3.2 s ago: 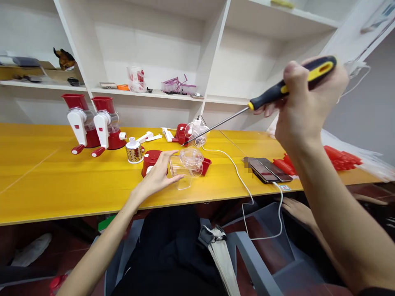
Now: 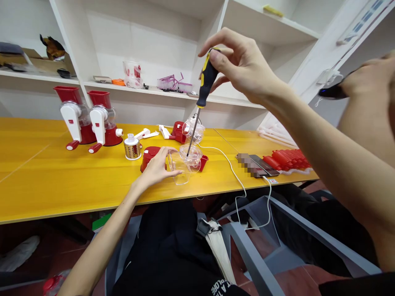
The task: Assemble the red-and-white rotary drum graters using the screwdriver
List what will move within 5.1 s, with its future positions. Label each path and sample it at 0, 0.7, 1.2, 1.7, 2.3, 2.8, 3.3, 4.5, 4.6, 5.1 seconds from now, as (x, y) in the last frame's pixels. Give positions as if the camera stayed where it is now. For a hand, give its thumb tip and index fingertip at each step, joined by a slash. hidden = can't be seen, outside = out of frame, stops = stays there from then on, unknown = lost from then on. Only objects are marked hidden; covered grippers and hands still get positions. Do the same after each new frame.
right hand: (206, 60)/(201, 59) (211, 55)/(198, 56) (207, 62)/(198, 54) (205, 57)/(200, 55) (206, 50)/(200, 57) (211, 51)/(202, 57) (208, 58)/(202, 60) (218, 50)/(204, 51) (216, 57)/(203, 51) (212, 60)/(206, 51)

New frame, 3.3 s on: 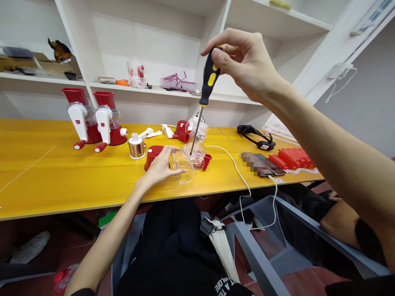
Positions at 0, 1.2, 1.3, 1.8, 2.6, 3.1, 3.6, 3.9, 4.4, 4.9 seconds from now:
right hand: (210, 56)/(204, 59) (220, 47)/(206, 49) (219, 55)/(205, 49) (215, 58)/(208, 49) (217, 53)/(207, 47) (217, 48)/(206, 47) (217, 50)/(206, 45) (212, 54)/(210, 52) (212, 54)/(209, 51) (212, 56)/(210, 49)

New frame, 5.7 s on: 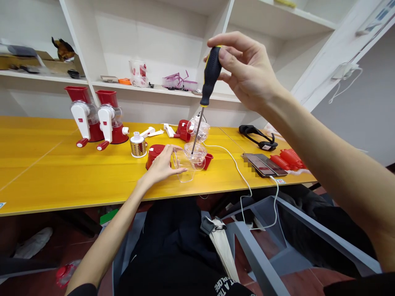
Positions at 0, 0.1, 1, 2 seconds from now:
black and yellow screwdriver: (206, 96) (206, 96) (206, 96) (256, 84)
right hand: (217, 58)/(212, 47) (216, 57)/(212, 49) (213, 59)/(208, 50) (287, 57)/(295, 53)

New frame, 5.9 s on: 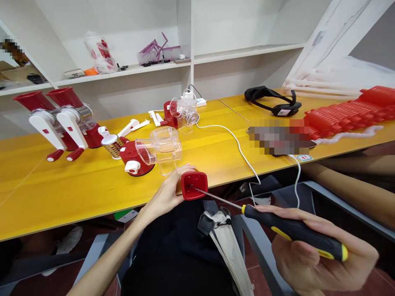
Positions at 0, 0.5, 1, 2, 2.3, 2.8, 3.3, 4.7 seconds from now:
black and yellow screwdriver: hidden hidden (271, 203) (264, 177) (251, 183) (234, 193) (231, 203) (226, 205)
red food pusher: (194, 185) (195, 185) (195, 180) (199, 159) stops
small dark screw: hidden hidden (195, 177) (200, 152) (185, 165) (170, 191) (169, 212) (163, 219)
left hand: (194, 194)/(195, 173) (194, 194)/(195, 173) (196, 192)/(192, 169) (188, 178)/(182, 158) (181, 171)/(183, 160) (160, 214)/(167, 217) (156, 225)/(164, 222) (157, 224)/(164, 218)

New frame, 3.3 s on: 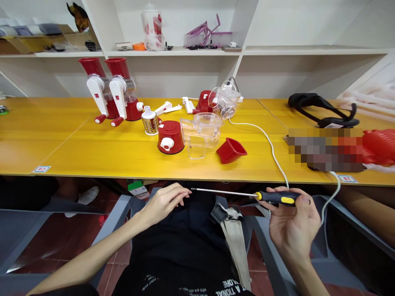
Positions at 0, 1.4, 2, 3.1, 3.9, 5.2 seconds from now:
black and yellow screwdriver: (260, 196) (254, 196) (254, 197) (251, 196) (267, 188) (365, 110)
small dark screw: (193, 189) (190, 193) (189, 194) (189, 198) (204, 180) (240, 104)
left hand: (182, 196)/(189, 196) (184, 196)/(189, 193) (184, 198)/(188, 194) (185, 199)/(186, 196) (182, 153)/(173, 132) (207, 134)/(207, 108)
right hand: (304, 194)/(290, 191) (293, 193)/(285, 191) (293, 194)/(284, 191) (286, 191)/(278, 190) (303, 182)/(285, 184) outside

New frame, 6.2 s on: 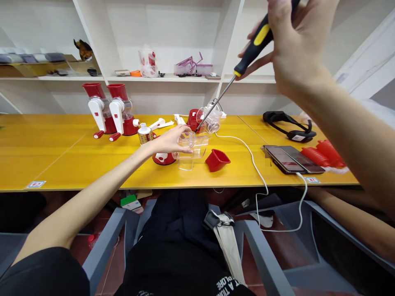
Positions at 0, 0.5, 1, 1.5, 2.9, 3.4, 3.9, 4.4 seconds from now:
black and yellow screwdriver: (243, 66) (226, 69) (208, 71) (193, 74) stops
small dark screw: (197, 130) (193, 134) (188, 139) stops

